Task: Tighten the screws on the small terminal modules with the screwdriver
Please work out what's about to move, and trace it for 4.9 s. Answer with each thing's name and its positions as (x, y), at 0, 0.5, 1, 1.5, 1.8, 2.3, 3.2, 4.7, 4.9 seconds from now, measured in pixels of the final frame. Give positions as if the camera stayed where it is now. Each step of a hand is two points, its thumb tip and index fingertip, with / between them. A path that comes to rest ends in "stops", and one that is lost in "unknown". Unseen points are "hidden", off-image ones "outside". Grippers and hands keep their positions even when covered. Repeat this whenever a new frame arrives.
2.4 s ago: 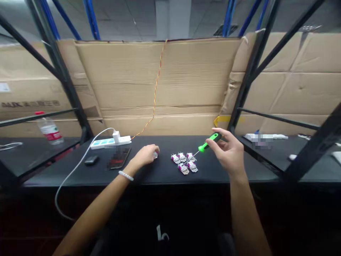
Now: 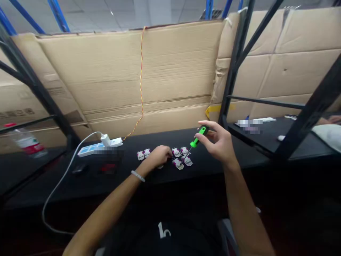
green and black screwdriver: (196, 141) (195, 142) (192, 146) (172, 153) (169, 156) (167, 158) (168, 158) (186, 148) (186, 148)
left hand: (168, 156)/(173, 159) (167, 156)/(169, 159) (165, 152)/(165, 155) (163, 154)/(163, 157) (162, 157)/(162, 161) (159, 160)/(157, 158) (157, 161)/(156, 166) (157, 164)/(159, 167) (157, 164)/(159, 168)
right hand: (195, 135)/(198, 124) (194, 135)/(197, 125) (190, 140)/(189, 128) (168, 157)/(166, 155) (164, 158)/(163, 159) (160, 160)/(160, 160) (160, 158)/(160, 158) (175, 145)/(176, 146) (175, 146)/(176, 146)

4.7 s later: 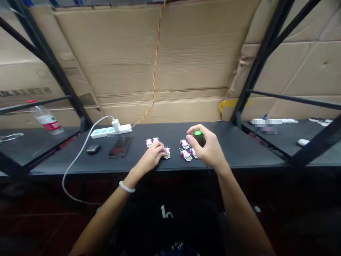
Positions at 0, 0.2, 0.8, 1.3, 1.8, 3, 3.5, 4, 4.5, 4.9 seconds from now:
green and black screwdriver: (200, 139) (200, 139) (202, 139) (203, 139) (202, 139) (180, 141) (181, 141) (181, 141) (172, 139) (170, 138)
left hand: (165, 152)/(167, 156) (165, 153)/(166, 156) (163, 153)/(165, 157) (163, 154)/(164, 157) (163, 156)/(165, 159) (167, 160)/(169, 160) (169, 160)/(169, 160) (169, 160)/(170, 160) stops
right hand: (188, 136)/(188, 136) (188, 136)/(188, 136) (189, 136)/(190, 135) (189, 135)/(190, 135) (200, 137)/(196, 122) (180, 136)/(183, 118) (181, 137)/(184, 118) (181, 138)/(184, 118) (168, 137)/(166, 119) (165, 135)/(162, 122)

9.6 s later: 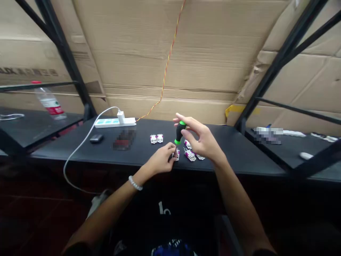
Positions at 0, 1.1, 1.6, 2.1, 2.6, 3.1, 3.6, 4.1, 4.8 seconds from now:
green and black screwdriver: (178, 137) (180, 138) (180, 136) (180, 138) (179, 136) (179, 136) (191, 132) (235, 132) (233, 136)
left hand: (174, 158)/(176, 159) (174, 158)/(177, 159) (174, 158)/(177, 159) (174, 158)/(177, 159) (174, 158)/(177, 159) (172, 158)/(176, 160) (172, 157)/(175, 158) (180, 147)/(183, 148) (178, 143)/(179, 146)
right hand: (180, 131)/(173, 116) (178, 133)/(174, 117) (179, 134)/(174, 112) (178, 134)/(173, 116) (178, 133)/(175, 115) (176, 131)/(175, 120) (191, 127)/(194, 117) (243, 126)/(252, 116) (241, 129)/(248, 118)

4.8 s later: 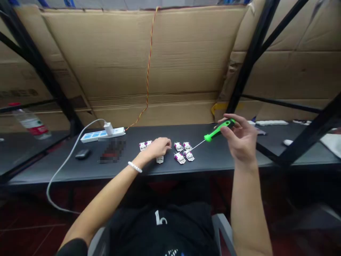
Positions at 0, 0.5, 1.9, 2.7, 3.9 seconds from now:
green and black screwdriver: (213, 134) (209, 135) (201, 136) (177, 142) (166, 139)
left hand: (167, 147)/(170, 150) (158, 156)/(160, 160) (160, 159)/(162, 162) stops
right hand: (218, 127)/(223, 116) (213, 129)/(218, 117) (203, 132)/(207, 120) (178, 138)/(178, 125) (169, 135)/(164, 114)

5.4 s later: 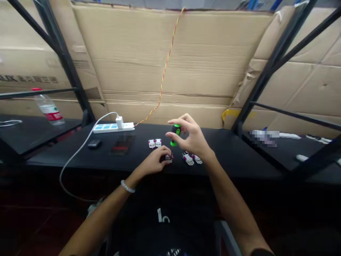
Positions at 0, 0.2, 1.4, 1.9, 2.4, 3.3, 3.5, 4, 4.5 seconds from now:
green and black screwdriver: (175, 139) (173, 138) (175, 133) (175, 134) (176, 134) (179, 134) (177, 133) (180, 135) (177, 134)
right hand: (168, 134)/(166, 123) (170, 132)/(165, 120) (174, 129)/(171, 116) (174, 129)/(170, 116) (178, 129)/(172, 116) (176, 128)/(173, 117) (180, 128)/(175, 113) (176, 130)/(174, 119) (178, 129)/(174, 115)

